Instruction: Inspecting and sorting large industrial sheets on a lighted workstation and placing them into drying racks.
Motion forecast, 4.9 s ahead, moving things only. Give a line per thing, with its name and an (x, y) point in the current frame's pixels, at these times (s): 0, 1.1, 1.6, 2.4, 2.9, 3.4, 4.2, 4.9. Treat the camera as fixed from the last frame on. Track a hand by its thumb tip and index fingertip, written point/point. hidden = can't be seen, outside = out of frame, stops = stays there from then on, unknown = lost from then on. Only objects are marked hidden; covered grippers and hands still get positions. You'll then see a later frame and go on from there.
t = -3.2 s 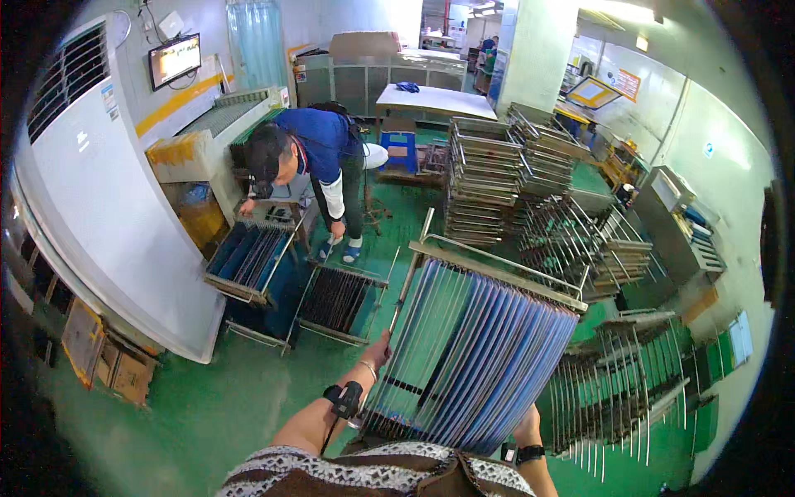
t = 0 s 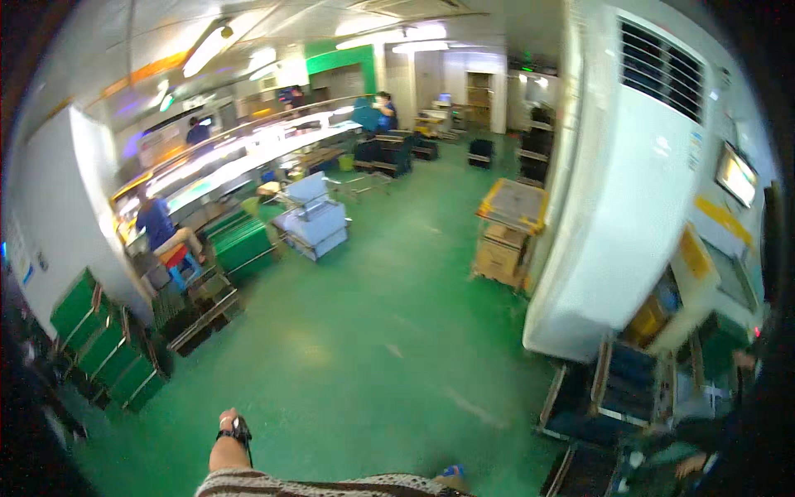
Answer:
pale blue rigid panel: (307, 190) (307, 190) (307, 190) (307, 190) (307, 190) (307, 190) (323, 195) (322, 190)
left hand: (243, 424)/(238, 426) (316, 379)/(317, 384) (346, 261)/(347, 266) (396, 203)/(398, 208) (380, 186)/(381, 190) (380, 202)/(379, 208) (383, 211)/(387, 213) (362, 215)/(366, 227)
right hand: outside (442, 301)/(445, 303) (462, 278)/(463, 281) (379, 294)/(379, 299) (455, 254)/(456, 256) (387, 168)/(388, 171) (333, 194)/(334, 195) (327, 187)/(327, 189)

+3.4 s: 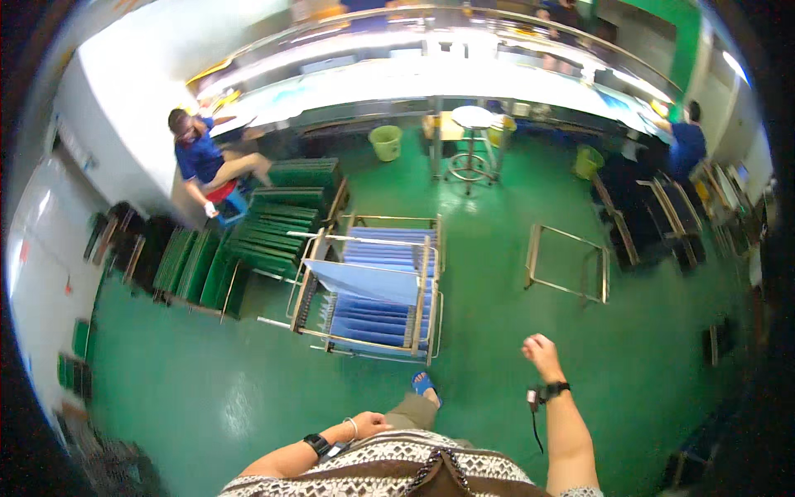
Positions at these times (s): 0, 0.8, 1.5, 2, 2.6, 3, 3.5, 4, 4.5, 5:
pale blue rigid panel: (365, 282) (359, 284) (354, 277) (350, 232) (433, 190) (467, 145) (449, 115) (448, 82) (436, 86) (432, 85)
left hand: (389, 424)/(381, 425) (417, 408)/(423, 411) (422, 346)/(418, 358) (381, 325)/(391, 328) (380, 225)/(392, 217) (413, 149)/(420, 151) (408, 130)/(413, 132) (429, 96)/(430, 103) (432, 105)/(436, 109) (437, 105)/(441, 108)
right hand: (529, 342)/(526, 346) (394, 282)/(397, 281) (381, 268)/(388, 265) (380, 194)/(394, 192) (502, 178)/(490, 184) (518, 149)/(502, 152) (485, 114)/(477, 116) (481, 82)/(476, 84) (460, 83)/(454, 86) (458, 82)/(452, 85)

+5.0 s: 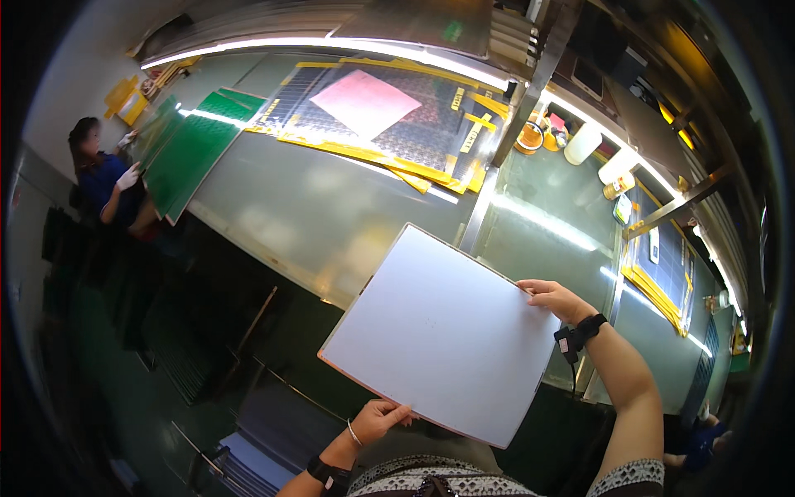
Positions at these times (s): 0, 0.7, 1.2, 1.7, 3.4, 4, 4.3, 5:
pale blue rigid panel: (442, 335) (455, 321) (458, 325) (463, 319) (515, 341) stops
metal rack partly filled with blue panels: (288, 413) (288, 413) (288, 413) (288, 413) (288, 413) (293, 424) (303, 416) (305, 373)
left hand: (406, 409)/(411, 417) (390, 419)/(395, 422) (397, 423)/(401, 424) (420, 405)/(423, 412) (403, 470)/(397, 468) (416, 484)/(389, 486) (415, 482)/(388, 482) (406, 475)/(384, 473)
right hand: (531, 304)/(517, 287) (527, 298)/(513, 283) (524, 300)/(507, 288) (534, 289)/(522, 274) (405, 412)/(401, 404) (329, 405)/(333, 406) (339, 388)/(344, 393) (369, 344)/(366, 341)

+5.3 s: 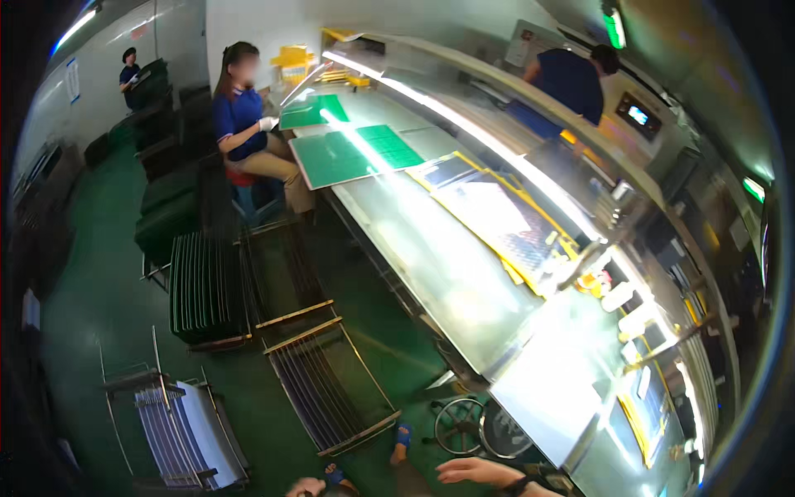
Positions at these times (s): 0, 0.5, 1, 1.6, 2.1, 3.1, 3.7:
bunch of yellow-edged films with pink paper: (499, 221) (499, 221) (493, 217) (494, 210) stops
left hand: (321, 487)/(320, 485) (263, 369)/(257, 356) (447, 309)/(432, 288) (451, 311)/(440, 291) (505, 268)/(504, 275) (505, 273)/(504, 279) (520, 235)/(520, 239)
right hand: (452, 471)/(442, 466) (712, 325)/(703, 305) (524, 292)/(524, 274) (542, 257)/(541, 254) (545, 248)/(540, 241) (550, 238)/(545, 236) (550, 239)/(543, 236)

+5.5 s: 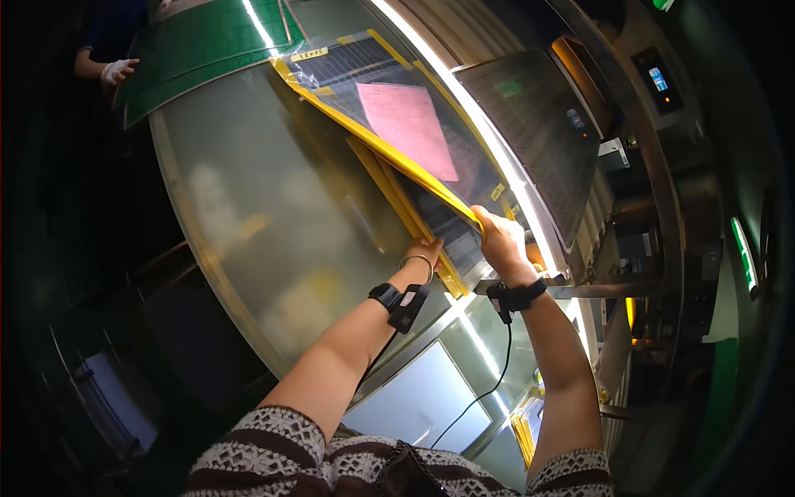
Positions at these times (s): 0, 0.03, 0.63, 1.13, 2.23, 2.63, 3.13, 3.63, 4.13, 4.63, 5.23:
bunch of yellow-edged films with pink paper: (400, 137) (401, 136) (404, 139) (398, 144) (392, 154) stops
yellow-edged film with black rectangle pattern: (429, 217) (430, 217) (331, 275) (280, 277) (273, 307) (264, 325) (254, 325) (281, 265) (419, 174) (431, 188) (431, 188)
clear plastic sheet: hidden hidden (322, 272) (275, 267) (282, 281) (278, 294) (311, 308) (528, 344) (512, 411) (489, 488) (279, 288)
left hand: (440, 238)/(432, 245) (443, 237)/(433, 244) (271, 316)/(268, 321) (225, 326)/(225, 331) (226, 327)/(238, 325) (234, 339)/(244, 336) (222, 330)/(223, 324) (239, 283)/(242, 277) (391, 205)/(378, 207) (288, 310)/(302, 302) (253, 348)/(263, 348)
right hand: (484, 225)/(474, 214) (485, 224)/(475, 213) (466, 228)/(456, 217) (440, 249)/(432, 235) (308, 420)/(309, 398) (278, 386)/(276, 363) (415, 385)/(400, 368) (584, 438)/(588, 420) (561, 496)/(573, 479) outside/(555, 487) (290, 420)/(289, 401)

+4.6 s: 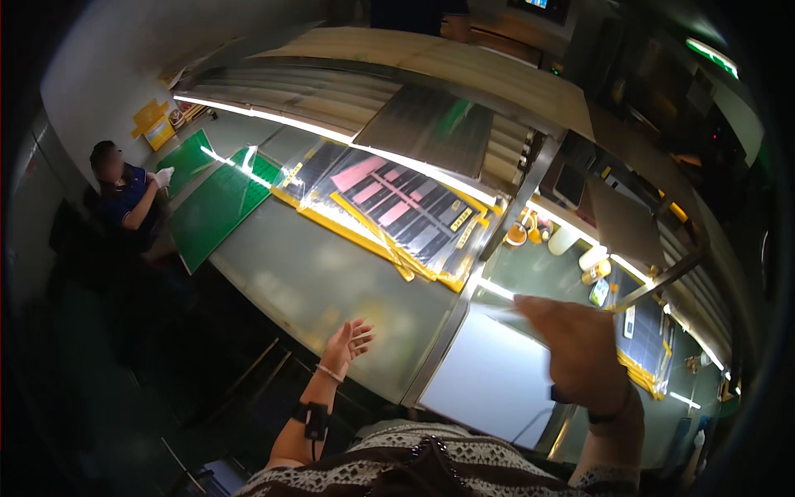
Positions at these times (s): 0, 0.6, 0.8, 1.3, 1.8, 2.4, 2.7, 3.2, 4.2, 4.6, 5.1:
clear plastic sheet: (453, 326) (344, 325) (341, 330) (341, 338) (358, 329) (365, 319) (365, 317) (359, 320) (332, 319) (342, 306) (360, 286)
clear plastic sheet: hidden hidden hidden hidden hidden hidden hidden hidden (313, 351) (320, 345) (346, 340)
left hand: (346, 323)/(359, 322) (342, 382)/(352, 381) (341, 383)/(350, 384) (341, 395)/(348, 386) (352, 389)/(364, 384) (357, 383)/(369, 387) (352, 386)/(368, 389) (351, 387)/(361, 388) (363, 386)/(375, 389) (362, 388)/(374, 392) (355, 409)/(369, 414)
right hand: (544, 340)/(520, 312) (383, 421)/(377, 406) (387, 423)/(381, 406) (356, 419)/(355, 399) (371, 408)/(369, 386) (370, 401)/(370, 384) (368, 401)/(369, 385) (365, 394)/(367, 387) (373, 359)/(372, 362) (381, 329)/(378, 336) (407, 276)/(403, 283)

